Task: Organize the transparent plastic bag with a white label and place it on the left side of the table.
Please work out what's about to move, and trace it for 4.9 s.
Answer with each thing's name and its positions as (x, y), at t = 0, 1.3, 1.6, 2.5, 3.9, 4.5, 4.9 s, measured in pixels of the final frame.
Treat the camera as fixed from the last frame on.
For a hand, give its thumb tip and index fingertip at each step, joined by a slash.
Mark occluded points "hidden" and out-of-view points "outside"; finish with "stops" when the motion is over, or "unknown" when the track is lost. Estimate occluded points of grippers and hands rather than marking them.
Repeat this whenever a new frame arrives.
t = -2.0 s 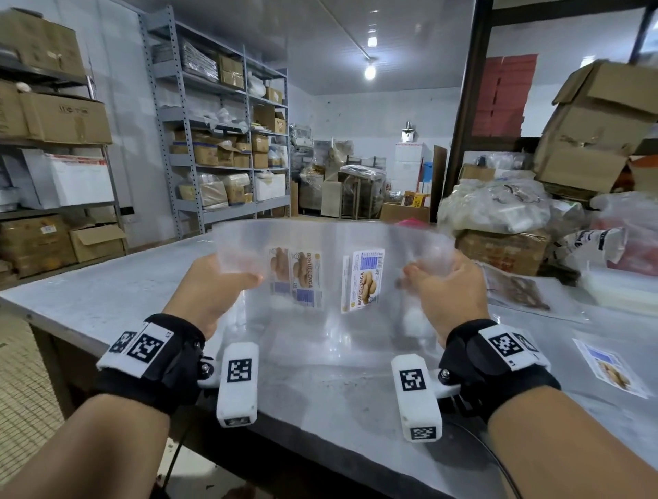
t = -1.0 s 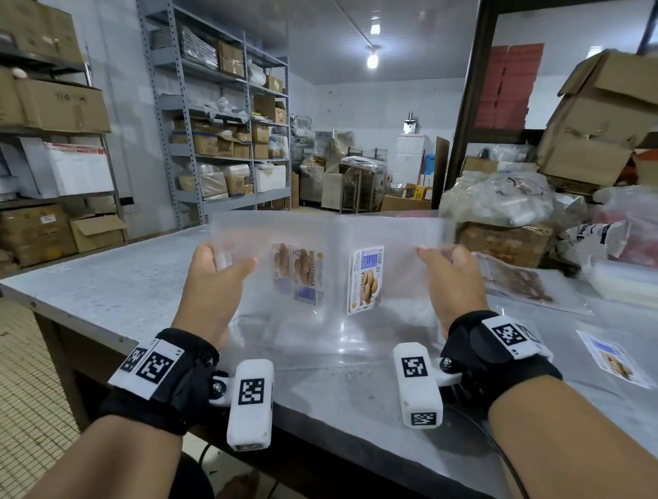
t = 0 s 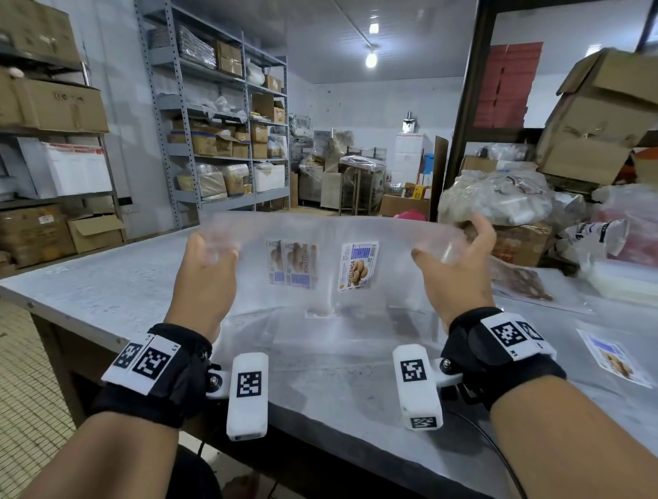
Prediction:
stack of clear labeled plastic bags: (331, 272) (427, 251) (534, 304) (566, 344) stops
stack of clear labeled plastic bags: (334, 333) (334, 333) (334, 333) (334, 333) (334, 333) (327, 313) (325, 311)
left hand: (231, 243)/(231, 236) (322, 246)/(333, 234) (414, 277)/(423, 275) (479, 297)/(442, 283) (293, 263)/(288, 269) (286, 278)/(261, 263) (307, 256)/(286, 257)
right hand: (420, 246)/(467, 213) (529, 256)/(527, 248) outside outside (375, 290)/(380, 278) (372, 283)/(378, 265) (369, 287)/(378, 267)

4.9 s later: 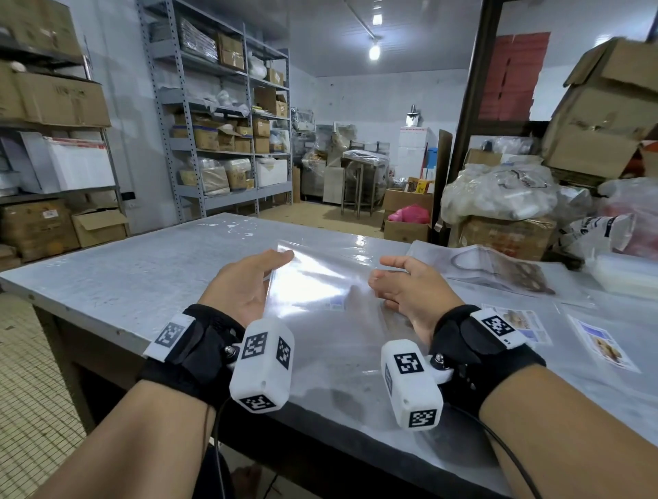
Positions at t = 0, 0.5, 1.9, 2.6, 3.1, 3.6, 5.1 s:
stack of clear labeled plastic bags: (324, 303) (324, 298) (321, 257) (320, 267) (322, 271) (321, 275) (316, 267)
left hand: (305, 248)/(285, 250) (303, 256)/(295, 252) (228, 258)/(218, 239) (227, 252)/(224, 237) (235, 252)/(223, 229) (236, 246)/(226, 234) (220, 261)/(226, 248)
right hand: (368, 280)/(377, 260) (369, 277)/(379, 251) (408, 243)/(404, 235) (409, 243)/(415, 236) (433, 241)/(433, 229) (421, 222)/(431, 242) (414, 251)/(405, 248)

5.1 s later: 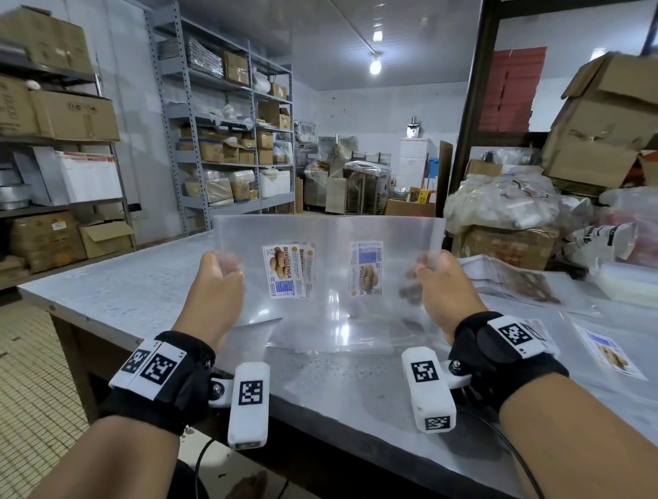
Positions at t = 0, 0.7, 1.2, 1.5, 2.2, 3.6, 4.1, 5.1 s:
stack of clear labeled plastic bags: (329, 278) (479, 271) (564, 333) (559, 340) stops
stack of clear labeled plastic bags: (334, 335) (334, 335) (334, 335) (334, 335) (334, 335) (334, 335) (335, 324) (335, 272)
left hand: (236, 273)/(242, 260) (368, 257)/(372, 257) (452, 297)/(458, 294) (466, 299)/(452, 304) (413, 248)/(403, 239) (306, 273)/(291, 274) (298, 281)/(292, 283) (290, 255)/(310, 245)
right hand: (423, 262)/(413, 259) (588, 281)/(583, 278) outside outside (588, 279)/(594, 259) (370, 286)/(379, 272) (371, 298)/(380, 274) (356, 270)/(377, 270)

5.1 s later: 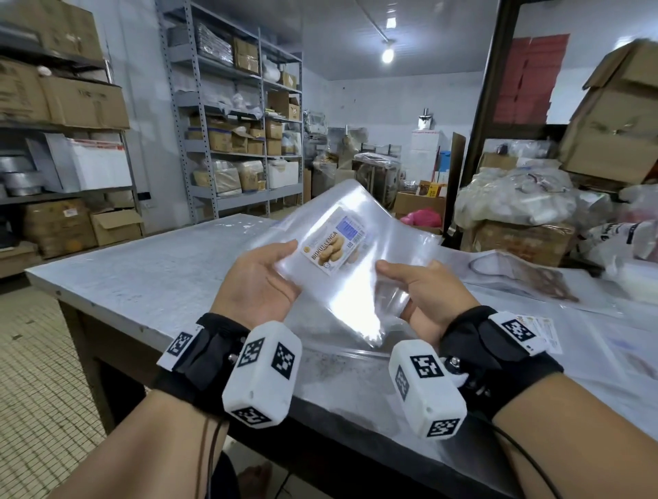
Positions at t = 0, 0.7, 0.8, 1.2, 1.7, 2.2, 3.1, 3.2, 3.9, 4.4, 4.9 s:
stack of clear labeled plastic bags: (344, 262) (335, 248) (336, 250) (337, 272) (333, 273) (336, 274) (337, 272) (339, 273) (332, 271) (333, 255) (517, 283)
left hand: (297, 244)/(318, 234) (227, 259)/(217, 238) (226, 265)/(219, 239) (234, 250)/(233, 231) (244, 257)/(246, 236) (246, 252)/(238, 244) (247, 262)/(249, 255) (242, 269)/(248, 258) (235, 256)/(236, 250) (230, 258)/(240, 247) (399, 256)/(396, 254)
right hand: (365, 261)/(387, 262) (417, 244)/(413, 237) (415, 243)/(411, 242) (416, 241)/(443, 226) (410, 253)/(419, 243) (414, 256)/(416, 243) (422, 257)/(417, 245) (423, 256)/(418, 244) (424, 270)/(414, 252) (430, 258)/(421, 245) outside/(656, 294)

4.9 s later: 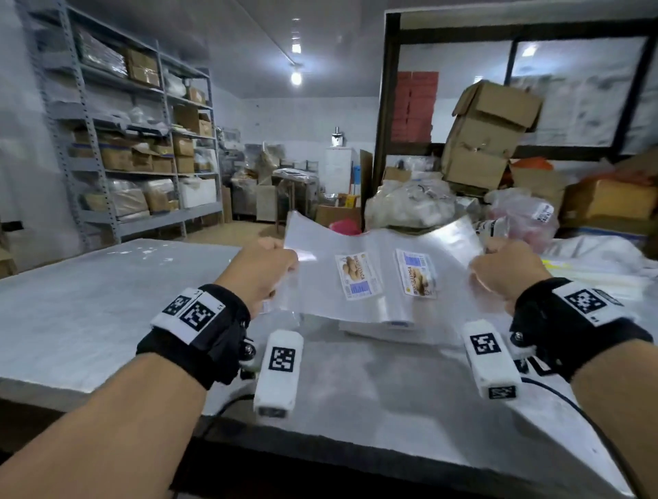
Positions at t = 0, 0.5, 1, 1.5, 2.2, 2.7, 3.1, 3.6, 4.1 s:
stack of clear labeled plastic bags: (382, 278) (466, 314) (445, 317) stops
stack of clear labeled plastic bags: (265, 321) (265, 321) (265, 321) (265, 321) (244, 313) (250, 312) (250, 298) (236, 319) (219, 288)
left hand: (292, 266)/(288, 265) (363, 299)/(369, 294) (360, 267)/(352, 266) (229, 266)/(219, 269) (221, 280)/(209, 285) (214, 284)/(205, 290) (207, 281)/(213, 301) (188, 268)/(209, 284) (168, 267)/(185, 270)
right hand: (482, 271)/(478, 274) (556, 300)/(554, 289) (506, 279)/(515, 264) (317, 272)/(326, 275) (290, 304)/(294, 304) (291, 300)/(284, 306) (298, 284)/(288, 273) (282, 297)/(276, 271) (293, 250)/(277, 268)

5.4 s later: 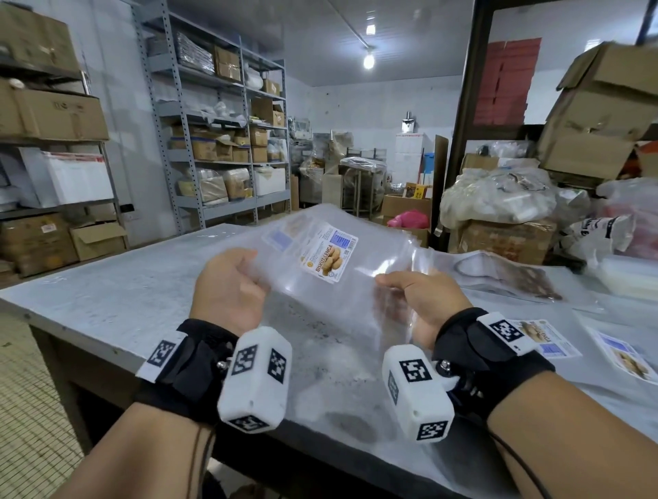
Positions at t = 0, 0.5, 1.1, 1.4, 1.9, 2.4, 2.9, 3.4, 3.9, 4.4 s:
stack of clear labeled plastic bags: (331, 273) (305, 261) (301, 267) (298, 282) (302, 285) (304, 285) (303, 284) (309, 283) (309, 281) (316, 280)
left hand: (262, 259)/(258, 252) (216, 274)/(210, 259) (204, 279)/(196, 249) (213, 267)/(193, 237) (221, 264)/(215, 243) (217, 264)/(215, 245) (214, 260)/(208, 242) (219, 267)/(212, 249) (230, 273)/(211, 265) (227, 283)/(231, 275)
right hand: (380, 285)/(382, 283) (397, 269)/(392, 249) (397, 267)/(395, 250) (395, 255)/(413, 243) (391, 249)/(415, 240) (398, 248)/(418, 242) (378, 256)/(399, 251) (385, 271)/(393, 259) (395, 275)/(390, 264) (389, 272)/(384, 264)

